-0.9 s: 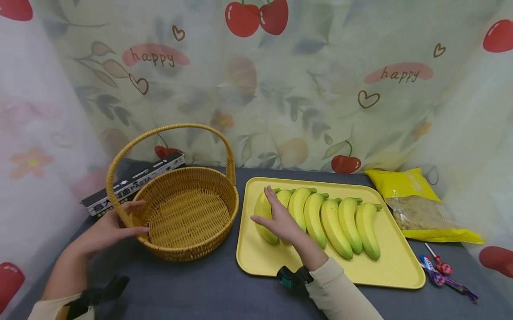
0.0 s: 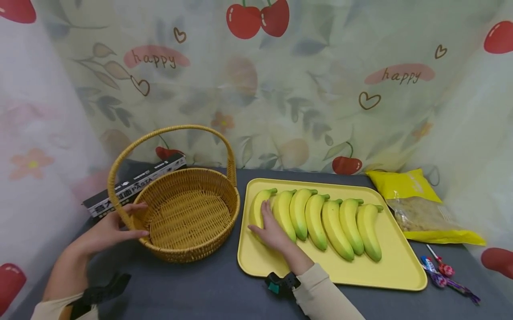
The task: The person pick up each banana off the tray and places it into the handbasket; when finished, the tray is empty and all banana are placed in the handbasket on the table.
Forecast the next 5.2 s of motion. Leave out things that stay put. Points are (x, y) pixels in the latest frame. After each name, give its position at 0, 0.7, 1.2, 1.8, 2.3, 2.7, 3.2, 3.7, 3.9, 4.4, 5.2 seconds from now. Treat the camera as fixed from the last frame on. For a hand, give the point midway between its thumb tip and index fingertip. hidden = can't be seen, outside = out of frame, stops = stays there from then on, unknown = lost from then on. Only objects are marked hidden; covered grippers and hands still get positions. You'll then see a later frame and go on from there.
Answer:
yellow banana: (258, 212) (255, 208) (259, 198) (242, 205) (193, 200) (171, 204) (156, 217) (155, 226) stops
right hand: (257, 210) (256, 209) (258, 203) (246, 215) (202, 207) (177, 207) (160, 222) (168, 234) (167, 231) (184, 216) (250, 201)

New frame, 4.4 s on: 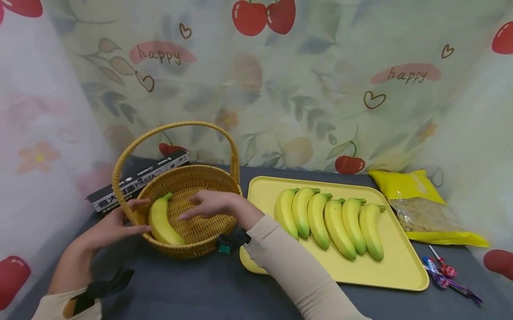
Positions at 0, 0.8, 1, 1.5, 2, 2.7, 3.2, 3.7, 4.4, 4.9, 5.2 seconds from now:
yellow banana: (284, 212) (284, 212) (284, 212) (281, 208) (278, 208) (279, 199) (270, 198) (242, 207) (186, 199) (176, 208) (177, 218)
right hand: (187, 212) (253, 199) (265, 199) (277, 204) (278, 208) (279, 204) (271, 206) (248, 218) (194, 206) (181, 209) (186, 219)

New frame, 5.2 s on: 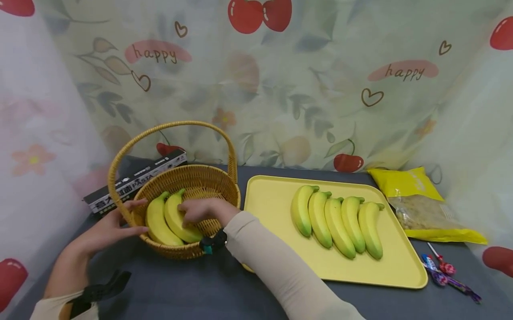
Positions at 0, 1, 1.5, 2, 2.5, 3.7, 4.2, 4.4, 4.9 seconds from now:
yellow banana: (300, 210) (300, 210) (300, 210) (300, 210) (299, 215) (279, 205) (279, 203) (280, 203) (280, 198)
right hand: (184, 219) (199, 202) (236, 199) (279, 190) (292, 192) (282, 207) stops

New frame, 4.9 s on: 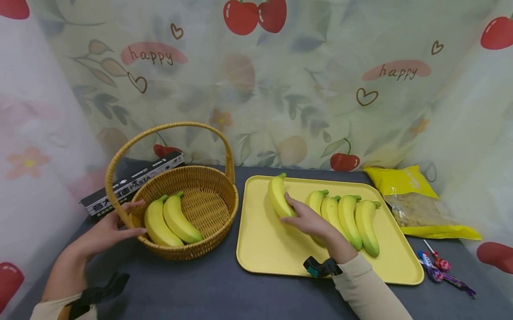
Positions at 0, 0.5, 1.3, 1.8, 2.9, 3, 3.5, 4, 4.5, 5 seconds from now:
yellow banana: (277, 197) (271, 198) (217, 200) (194, 203) (187, 210) stops
yellow banana: (314, 202) (314, 202) (314, 202) (314, 202) (314, 202) (314, 202) (314, 202) (314, 202) (314, 202) (309, 214)
right hand: (282, 203) (278, 205) (231, 205) (203, 209) (202, 215) (202, 215) (202, 200) (237, 187) (280, 188) (303, 199)

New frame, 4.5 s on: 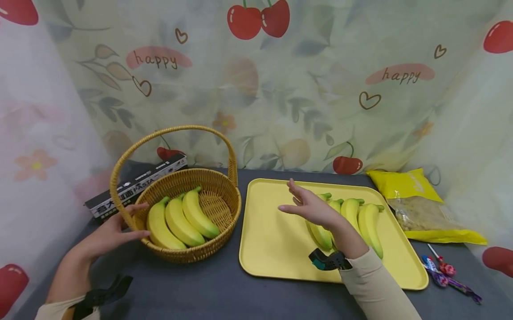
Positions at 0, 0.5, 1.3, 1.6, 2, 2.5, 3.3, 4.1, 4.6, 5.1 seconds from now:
yellow banana: (319, 233) (313, 217) (303, 212) (298, 210) (298, 213) (282, 201) (217, 205) (157, 210) (150, 220) (150, 221)
right hand: (283, 190) (306, 202) (302, 213) (297, 215) (298, 213) (284, 204) (225, 211) (163, 212) (156, 220) (159, 222)

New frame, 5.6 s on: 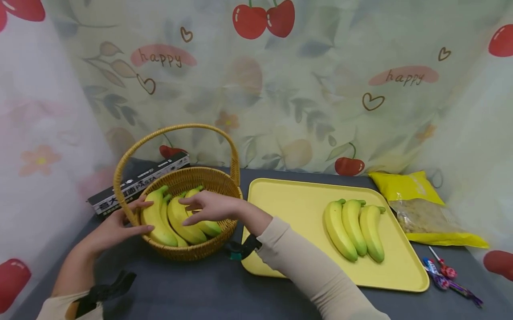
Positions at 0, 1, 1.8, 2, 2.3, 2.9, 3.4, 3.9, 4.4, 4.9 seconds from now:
yellow banana: (336, 230) (336, 230) (334, 232) (333, 232) (323, 225) (317, 218) (316, 213) (316, 212) (314, 209) (306, 205)
right hand: (183, 211) (266, 211) (324, 211) (324, 212) (317, 210) (316, 213) (315, 215) (315, 215) (314, 212) (305, 209)

